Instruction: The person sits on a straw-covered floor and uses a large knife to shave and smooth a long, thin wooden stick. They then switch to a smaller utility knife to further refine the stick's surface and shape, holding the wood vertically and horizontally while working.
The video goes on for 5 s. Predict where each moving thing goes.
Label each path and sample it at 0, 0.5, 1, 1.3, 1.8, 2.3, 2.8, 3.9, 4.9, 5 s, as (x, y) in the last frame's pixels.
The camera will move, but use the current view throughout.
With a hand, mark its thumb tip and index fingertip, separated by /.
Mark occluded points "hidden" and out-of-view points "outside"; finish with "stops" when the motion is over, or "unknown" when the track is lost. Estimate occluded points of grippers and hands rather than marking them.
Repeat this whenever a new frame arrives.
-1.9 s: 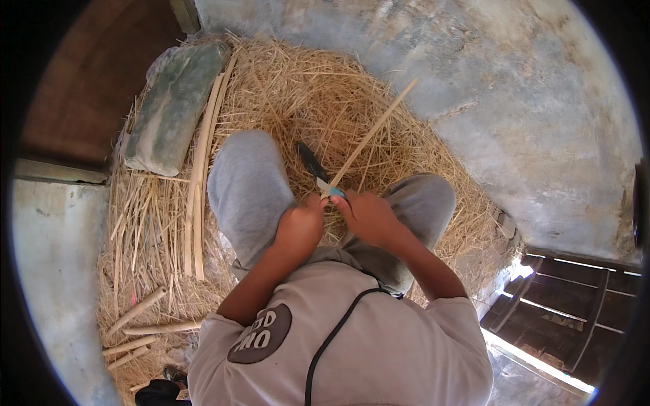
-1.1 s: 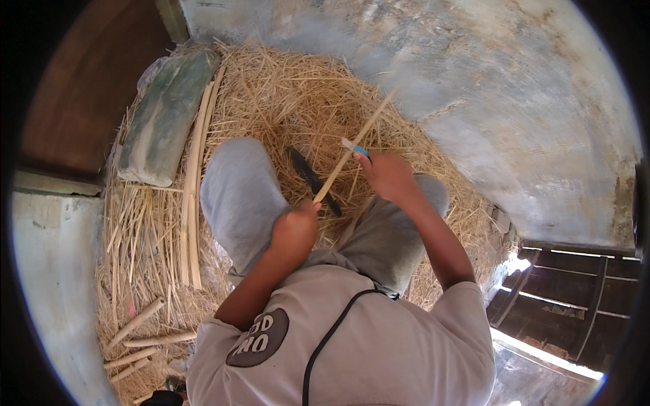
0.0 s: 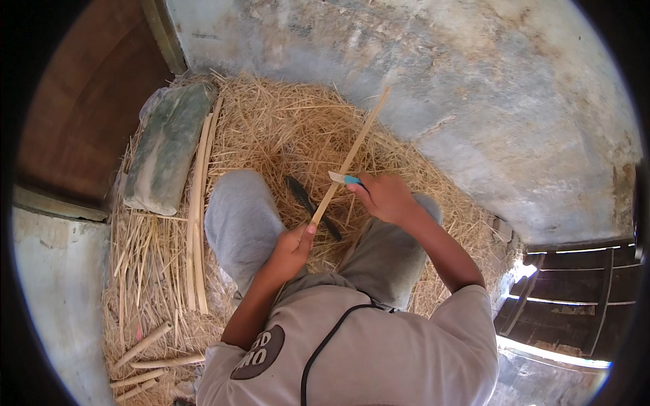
long thin wooden stick: (340, 175) (334, 172) (343, 189) (334, 177) (344, 188) (348, 200) (351, 201) (341, 201) (342, 211) (354, 214)
blue utility knife: (352, 181) (354, 157) (400, 113) (385, 105) (387, 147) (398, 143) (401, 147) (345, 212) (388, 162) (427, 145)
left hand: (313, 227)/(309, 246) (309, 224)/(306, 243) (312, 244)/(309, 258) (310, 235)/(309, 249) (311, 246)/(304, 264) (312, 252)/(304, 272) (310, 254)/(303, 275) (315, 250)/(309, 265) (319, 251)/(310, 267) (321, 256)/(312, 270)
right hand: (350, 188)/(364, 187) (350, 166)/(367, 170) (400, 116)/(410, 131) (397, 107)/(406, 119) (389, 147)/(395, 157) (395, 147)/(403, 160) (406, 145)/(412, 163) (343, 222)/(357, 224) (382, 176)/(392, 182) (408, 157)/(412, 169)

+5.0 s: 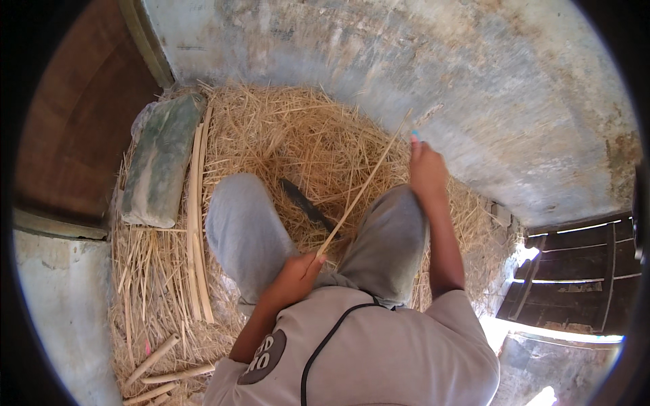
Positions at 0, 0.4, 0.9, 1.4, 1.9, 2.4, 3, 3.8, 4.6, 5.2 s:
long thin wooden stick: (349, 209) (338, 196) (347, 203) (335, 201) (342, 195) (341, 198) (354, 205) (340, 189) (247, 154) (278, 148)
blue utility knife: (415, 135) (328, 231) (382, 163) (340, 212) (342, 215) (347, 208) (412, 126) (385, 132) (345, 123) (316, 171)
left hand: (320, 253)/(312, 268) (317, 249)/(309, 261) (322, 254)/(314, 266) (316, 248)/(312, 264) (318, 251)/(313, 265) (317, 252)/(311, 269) (324, 260)/(316, 271) (312, 246)/(307, 263) (276, 196)/(253, 203) (293, 160)/(297, 159)
right hand: (397, 149)/(404, 160) (331, 238)/(345, 237) (379, 175)/(387, 187) (343, 218)/(358, 218) (348, 217)/(360, 218) (351, 208)/(365, 212) (408, 131)/(414, 149) (383, 110)/(375, 125) (349, 125)/(350, 131) (316, 178)/(322, 175)

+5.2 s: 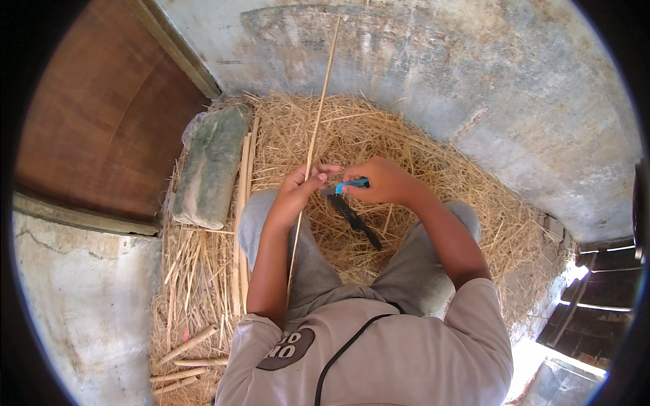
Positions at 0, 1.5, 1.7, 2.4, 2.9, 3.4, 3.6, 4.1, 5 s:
long thin wooden stick: (309, 162) (305, 165) (306, 165) (307, 163) (305, 160) (304, 159) (304, 160) (319, 160) (334, 171)
blue utility knife: (347, 185) (360, 153) (355, 165) (334, 178) (332, 176) (333, 178) (342, 167) (347, 159) (351, 148)
left hand: (324, 174)/(329, 173) (326, 189)/(314, 182) (330, 186)/(320, 183) (324, 176)/(320, 180) (323, 174)/(319, 175) (323, 175)/(315, 180) (324, 172)/(317, 181) (324, 173)/(325, 188) (337, 186)/(332, 194)
right hand: (347, 192)/(355, 189) (363, 154)/(365, 161) (352, 159)/(353, 167) (334, 180)/(338, 186) (337, 177)/(344, 184) (336, 180)/(343, 187) (343, 169)/(350, 175) (345, 165)/(354, 168) (351, 154)/(363, 162)

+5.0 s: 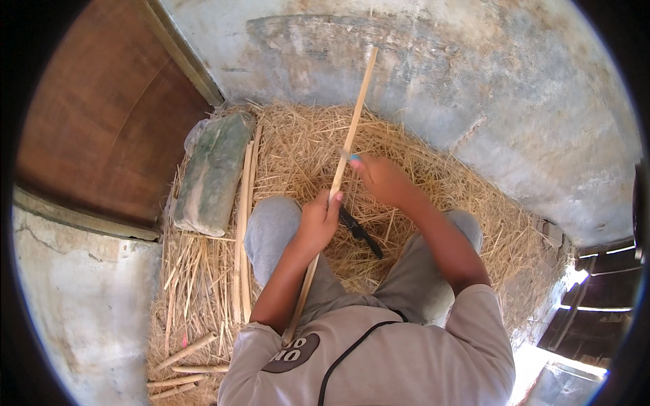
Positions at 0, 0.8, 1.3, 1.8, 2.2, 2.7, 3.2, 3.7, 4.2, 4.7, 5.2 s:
long thin wooden stick: (337, 180) (344, 184) (373, 220) (354, 175) (356, 184) (345, 190) (370, 211) (346, 208) (344, 213) (345, 210) (357, 222)
blue utility knife: (353, 157) (375, 132) (396, 135) (418, 138) (395, 125) (379, 135) (428, 107) (383, 140) (393, 149) (387, 153) (426, 127)
left hand: (340, 194)/(334, 202) (340, 206)/(337, 221) (338, 282)/(333, 286) (348, 217)/(342, 223) (351, 219)/(347, 227) (341, 230)/(334, 235) (334, 284)/(324, 284) (329, 268)/(322, 272) (328, 275)/(321, 277) (330, 273)/(321, 278) (331, 286)/(323, 287)
right hand: (354, 163)/(365, 170) (375, 135)/(382, 142) (440, 106)/(435, 116) (414, 108)/(398, 120) (396, 126)/(396, 137) (380, 139)/(389, 140) (420, 110)/(422, 119) (387, 143)/(391, 146) (398, 153)/(404, 154) (391, 155)/(401, 155) (426, 128)/(425, 139)

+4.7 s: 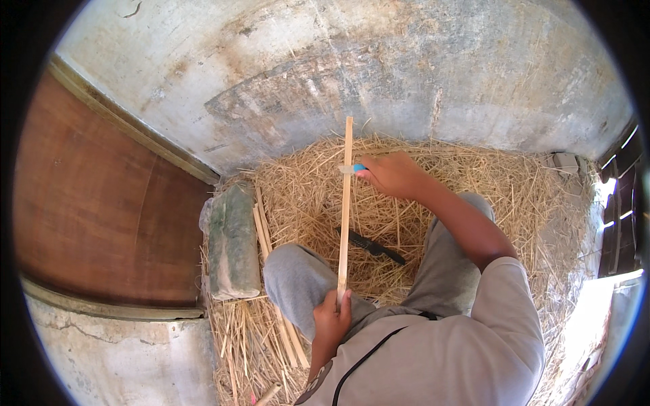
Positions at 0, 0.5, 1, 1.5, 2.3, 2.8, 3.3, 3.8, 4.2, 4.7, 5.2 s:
long thin wooden stick: (344, 233) (360, 240) (321, 209) (323, 211) (321, 212) (323, 213) (323, 212) (323, 217) (320, 215) stops
blue utility knife: (359, 168) (383, 130) (337, 191) (332, 215) (331, 206) (336, 188) (333, 223) (355, 145) (331, 227) stops
left hand: (350, 293)/(344, 301) (356, 305)/(350, 308) (331, 238)/(327, 249) (332, 238)/(327, 246) (331, 235)/(326, 245) (332, 242)/(331, 252) (332, 238)/(333, 246) (332, 244)/(333, 253) (328, 239)/(331, 245) stops
right hand: (361, 169)/(373, 165) (381, 131)/(389, 140) (339, 194)/(350, 192) (333, 223)/(345, 214) (334, 205)/(342, 195) (338, 190)/(351, 190) (334, 229)/(345, 219) (351, 154)/(363, 156) (332, 233)/(344, 226) (333, 229)/(345, 223) (329, 234)/(340, 221)

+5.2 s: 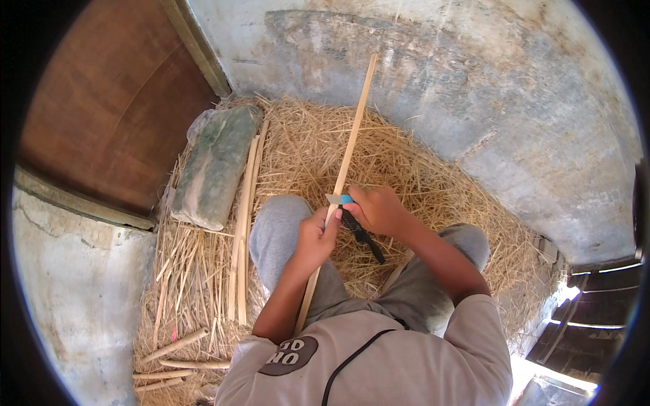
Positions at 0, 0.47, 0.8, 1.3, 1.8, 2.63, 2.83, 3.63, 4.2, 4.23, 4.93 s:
long thin wooden stick: (338, 186) (335, 183) (332, 186) (340, 187) (337, 186) (346, 194) (338, 188) (353, 204) (338, 233) (334, 232) (292, 141)
blue utility knife: (346, 200) (357, 168) (376, 168) (349, 200) (343, 199) (367, 168) (343, 205) (382, 148) hidden hidden hidden
left hand: (339, 213)/(340, 217) (338, 215)/(337, 223) (331, 216)/(329, 227) (338, 217)/(339, 228) (335, 217)/(338, 228) (343, 225)/(341, 235) (336, 218)/(336, 231) (346, 245)/(341, 254) (319, 300)/(318, 307) (317, 299)/(316, 307) (252, 169)/(264, 151)
right hand: (345, 208)/(359, 199) (372, 163)/(382, 162) (379, 174)/(384, 177) (348, 205)/(361, 201) (341, 208)/(355, 200) (365, 175)/(377, 177) (341, 215)/(355, 209) (382, 150)/(386, 154) (462, 114)/(452, 127) (465, 113)/(455, 125) (509, 136)/(487, 140)

